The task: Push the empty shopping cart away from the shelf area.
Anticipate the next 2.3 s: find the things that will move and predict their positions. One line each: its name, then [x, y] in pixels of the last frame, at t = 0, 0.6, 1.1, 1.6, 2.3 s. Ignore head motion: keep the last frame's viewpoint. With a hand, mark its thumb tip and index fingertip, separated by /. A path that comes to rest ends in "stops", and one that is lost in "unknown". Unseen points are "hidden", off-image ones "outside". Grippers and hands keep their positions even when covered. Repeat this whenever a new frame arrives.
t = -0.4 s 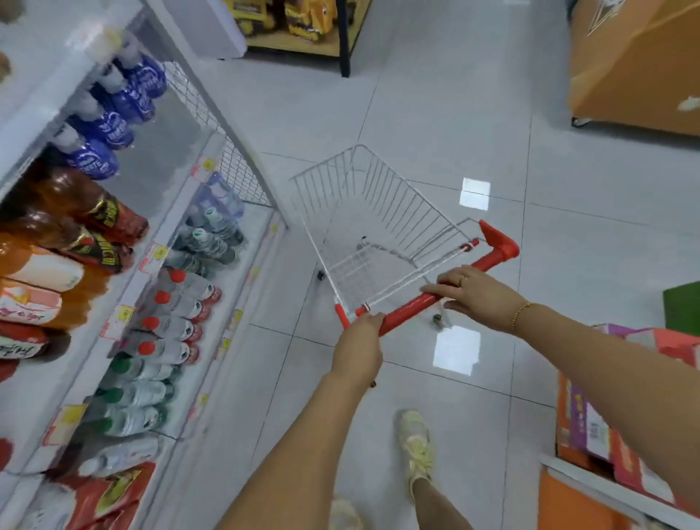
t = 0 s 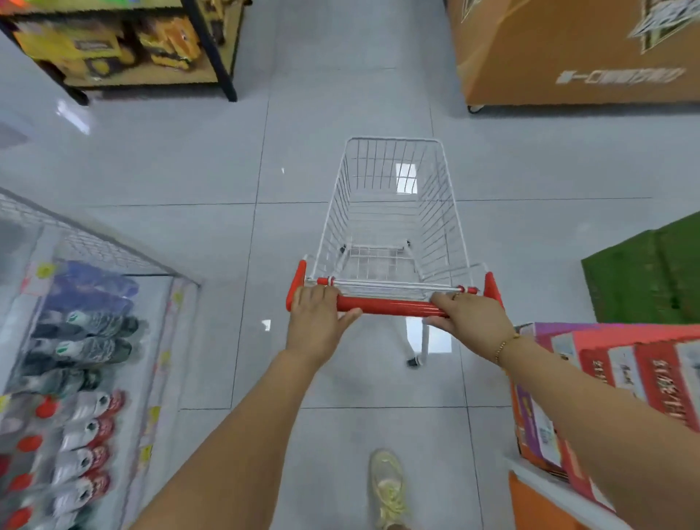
white wire shopping cart with red handle: [392, 235] [489, 119] [567, 95] [663, 150] outside
left hand: [359, 309]/[338, 297] [436, 149]/[408, 168] [496, 93]/[469, 116] [582, 132]/[549, 142] [613, 172]/[576, 174]
right hand: [424, 316]/[432, 298] [480, 187]/[494, 191] [520, 135]/[522, 165] [603, 179]/[580, 214] [609, 225]/[608, 249]

